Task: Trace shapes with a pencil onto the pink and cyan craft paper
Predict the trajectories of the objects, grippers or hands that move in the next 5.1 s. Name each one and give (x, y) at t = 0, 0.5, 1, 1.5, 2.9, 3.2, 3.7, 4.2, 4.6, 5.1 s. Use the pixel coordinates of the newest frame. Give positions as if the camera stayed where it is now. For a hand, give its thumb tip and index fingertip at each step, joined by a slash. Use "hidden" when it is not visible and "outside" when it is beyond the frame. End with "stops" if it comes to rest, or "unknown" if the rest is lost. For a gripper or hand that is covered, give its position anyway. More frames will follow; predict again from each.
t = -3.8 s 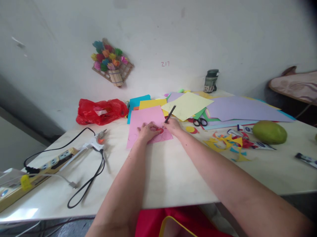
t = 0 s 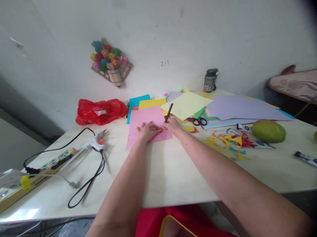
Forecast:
black pencil: (169, 113) (166, 115) (166, 115) (166, 115) (170, 112) (166, 115) stops
left hand: (162, 131)/(157, 129) (162, 131)/(157, 129) (161, 131)/(157, 129) (162, 131)/(157, 129) (162, 131)/(158, 129) (160, 130)/(157, 129) (156, 130)/(157, 127) stops
right hand: (162, 125)/(161, 124) (161, 127)/(161, 127) (161, 127)/(160, 127) (161, 126)/(161, 127) (161, 122)/(162, 123) (159, 125)/(159, 127) (156, 129)/(156, 129) stops

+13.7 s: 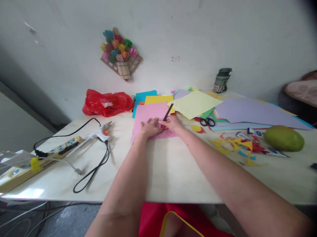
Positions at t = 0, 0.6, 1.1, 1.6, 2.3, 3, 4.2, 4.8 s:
black pencil: (168, 113) (168, 112) (169, 112) (170, 112) (171, 112) (173, 112) (181, 110) (185, 115)
red paper circle template: (164, 127) (164, 127) (164, 127) (164, 127) (164, 127) (164, 127) (157, 118) (149, 112)
right hand: (159, 122)/(162, 122) (160, 122)/(162, 122) (159, 121)/(162, 122) (160, 120)/(163, 122) (162, 120)/(164, 121) (165, 119)/(166, 120) (171, 114)/(171, 116) (178, 110)/(175, 112)

